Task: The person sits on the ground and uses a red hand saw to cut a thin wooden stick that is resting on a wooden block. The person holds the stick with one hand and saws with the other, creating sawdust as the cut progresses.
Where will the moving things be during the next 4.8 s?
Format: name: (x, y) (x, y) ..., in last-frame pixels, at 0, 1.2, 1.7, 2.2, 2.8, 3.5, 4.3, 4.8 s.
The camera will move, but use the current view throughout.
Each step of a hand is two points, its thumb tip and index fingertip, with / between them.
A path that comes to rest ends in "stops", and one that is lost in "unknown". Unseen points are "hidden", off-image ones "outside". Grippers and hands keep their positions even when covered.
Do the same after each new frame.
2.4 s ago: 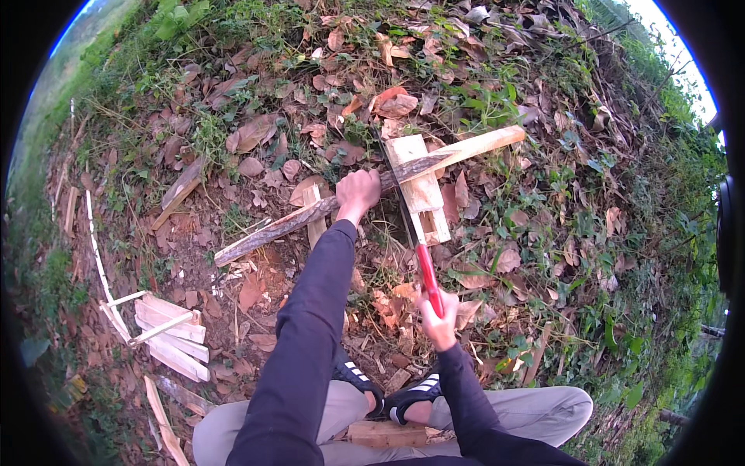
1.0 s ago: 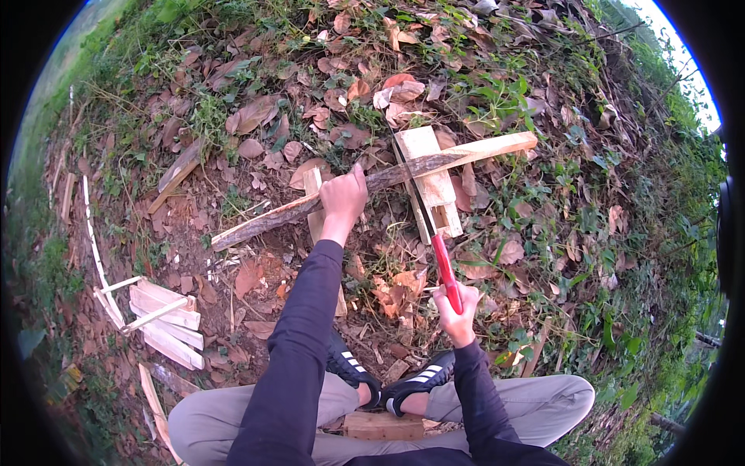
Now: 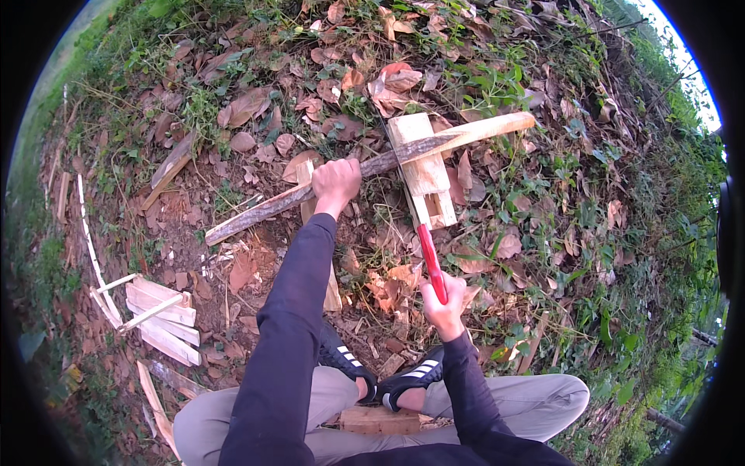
red-handled hand saw: (414, 210) (418, 215) (424, 238) (452, 235) (416, 185) (422, 213) (421, 206) (417, 205)
right hand: (428, 285)/(432, 295) (430, 291)/(436, 300) (432, 317)/(436, 326) (455, 339)/(460, 346) (416, 252)/(429, 258) (430, 285)/(437, 298) (428, 280)/(433, 291) (424, 273)/(430, 282)

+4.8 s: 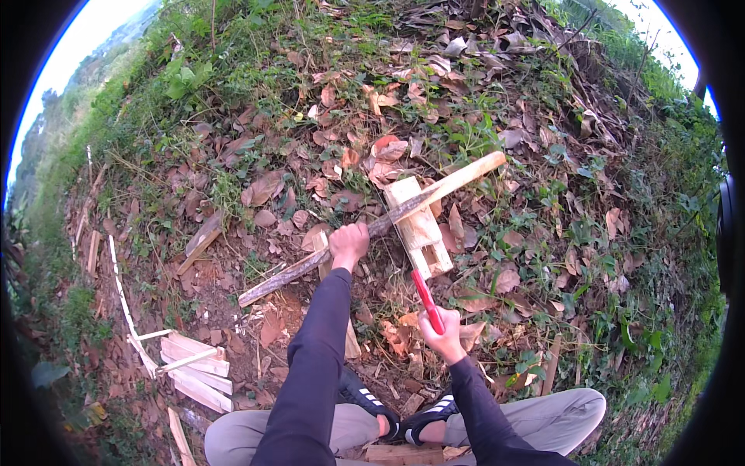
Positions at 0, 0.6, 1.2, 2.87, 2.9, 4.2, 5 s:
red-handled hand saw: (409, 257) (409, 258) (405, 273) (399, 247) (400, 245) (404, 261) (406, 265)
long thin wooden stick: (375, 228) (371, 232) (372, 238) (362, 227) (362, 228) (358, 226) (364, 230)
left hand: (359, 222)/(355, 236) (359, 223)/(354, 238) (376, 253)/(363, 233) (363, 233)/(358, 226) (363, 233)/(358, 225) (352, 231)/(333, 235) (357, 218)/(353, 236)
right hand: (423, 315)/(429, 322) (422, 319)/(431, 325) (411, 332)/(420, 343) (414, 308)/(421, 317) (413, 306)/(420, 314) (417, 318)/(424, 330) (419, 327)/(426, 335)

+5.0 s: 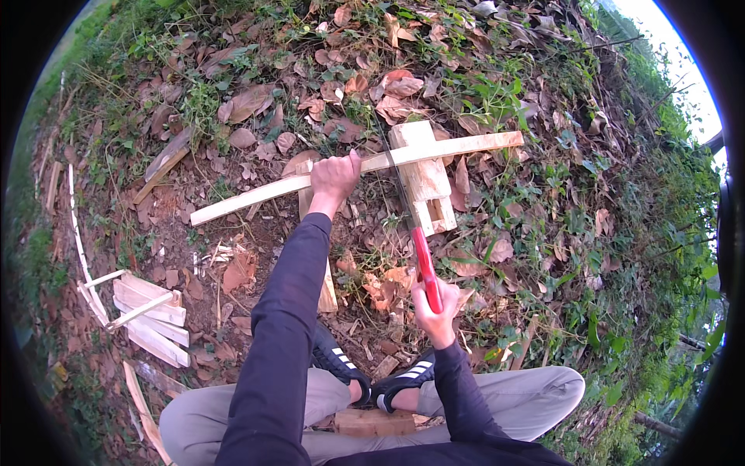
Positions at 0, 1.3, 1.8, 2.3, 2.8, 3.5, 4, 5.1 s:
red-handled hand saw: (410, 214) (396, 165) (403, 205) (402, 201) (406, 220) (420, 165) (413, 203) (406, 194)
left hand: (353, 151)/(344, 171) (355, 157)/(347, 175) (350, 152)/(343, 170) (347, 153)/(339, 171) (350, 159)/(342, 177) (367, 163)/(356, 169) (363, 175)/(350, 165) (358, 168)/(348, 168)
right hand: (416, 287)/(422, 298) (405, 251)/(407, 255) (406, 277)/(409, 285) (411, 280)/(415, 289) (415, 293)/(423, 303) (436, 198)/(444, 227) (424, 265)/(431, 277) (416, 255)/(421, 265)

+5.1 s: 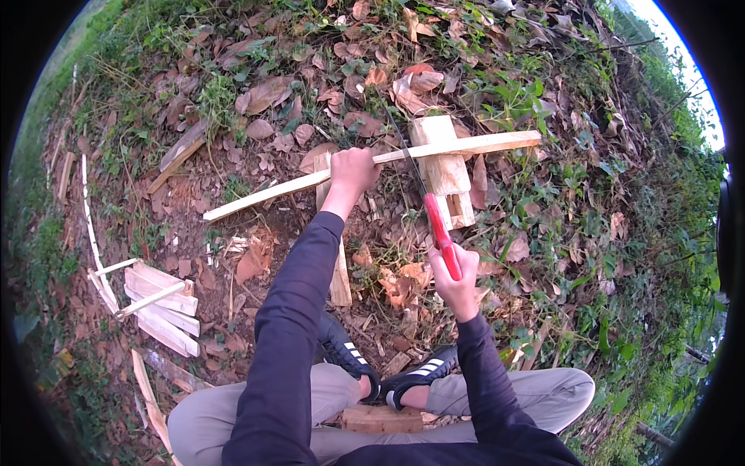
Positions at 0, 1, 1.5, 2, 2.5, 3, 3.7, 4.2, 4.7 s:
red-handled hand saw: (423, 189) (423, 188) (431, 226) (453, 263) (446, 228) (431, 216) (429, 231) stops
left hand: (374, 162)/(364, 162) (370, 165)/(361, 164) (363, 159)/(355, 157) (366, 158)/(355, 156) (373, 166)/(364, 151) (369, 139)/(361, 153) stops
right hand: (432, 251)/(437, 261) (438, 257)/(444, 271) (446, 307)/(451, 317) (464, 348)/(471, 355) (455, 307)/(459, 317) (438, 288)/(445, 299) (440, 309)/(442, 314) (442, 313)/(444, 321) (449, 314)/(450, 317)

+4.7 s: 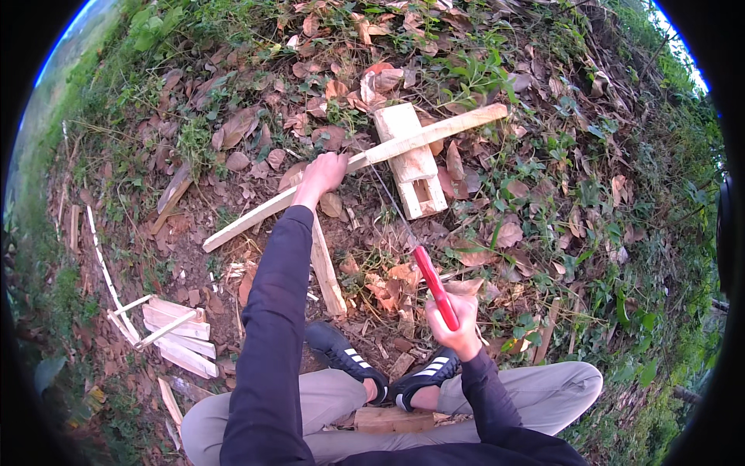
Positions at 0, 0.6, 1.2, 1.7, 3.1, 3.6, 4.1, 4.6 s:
red-handled hand saw: (407, 230) (402, 228) (396, 231) (383, 211) (393, 285) (396, 242) (393, 230) (383, 221)
long thin wooden stick: (356, 162) (352, 163) (353, 168) (355, 168) (350, 190) (351, 173) (349, 162) (349, 164)
left hand: (342, 155)/(334, 166) (341, 154)/(337, 171) (345, 158)/(341, 174) (346, 158)/(343, 174) (343, 175)/(339, 189) (342, 160)/(339, 178) (346, 151)/(343, 166) (347, 151)/(344, 168)
right hand: (433, 313)/(435, 315) (424, 304)/(431, 315) (420, 306)/(429, 319) (412, 297)/(416, 305) (401, 347)/(402, 354) (410, 322)/(414, 329) (408, 305)/(415, 316) (410, 296)/(413, 300)

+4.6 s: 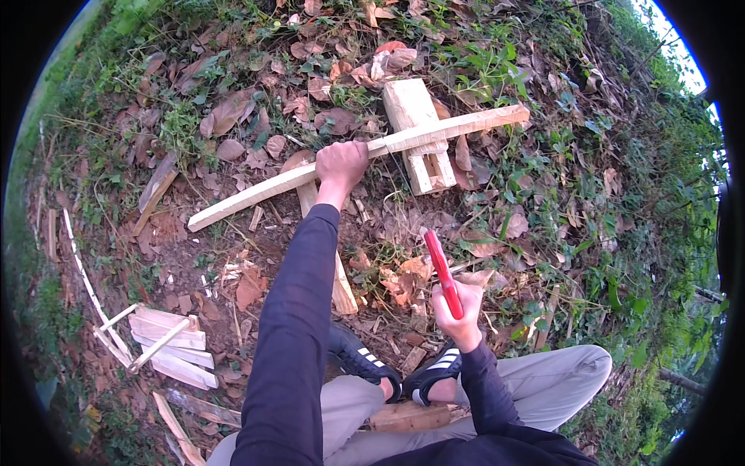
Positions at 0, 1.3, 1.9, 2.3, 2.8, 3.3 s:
red-handled hand saw: (418, 216) (419, 269) (439, 320) (585, 309) (579, 367) (579, 367)
long thin wooden stick: (360, 153) (357, 177) (348, 191) (353, 207) stops
left hand: (356, 138)/(351, 156) (350, 167)/(343, 181) (351, 171)/(346, 187) (300, 181)/(314, 176) (317, 248)/(372, 228) (412, 381)/(427, 246)
right hand: (435, 291)/(437, 295) (434, 336)/(436, 341) (462, 381)/(465, 384) (545, 322)/(545, 330) (484, 292)/(515, 265) (464, 277)/(431, 266)

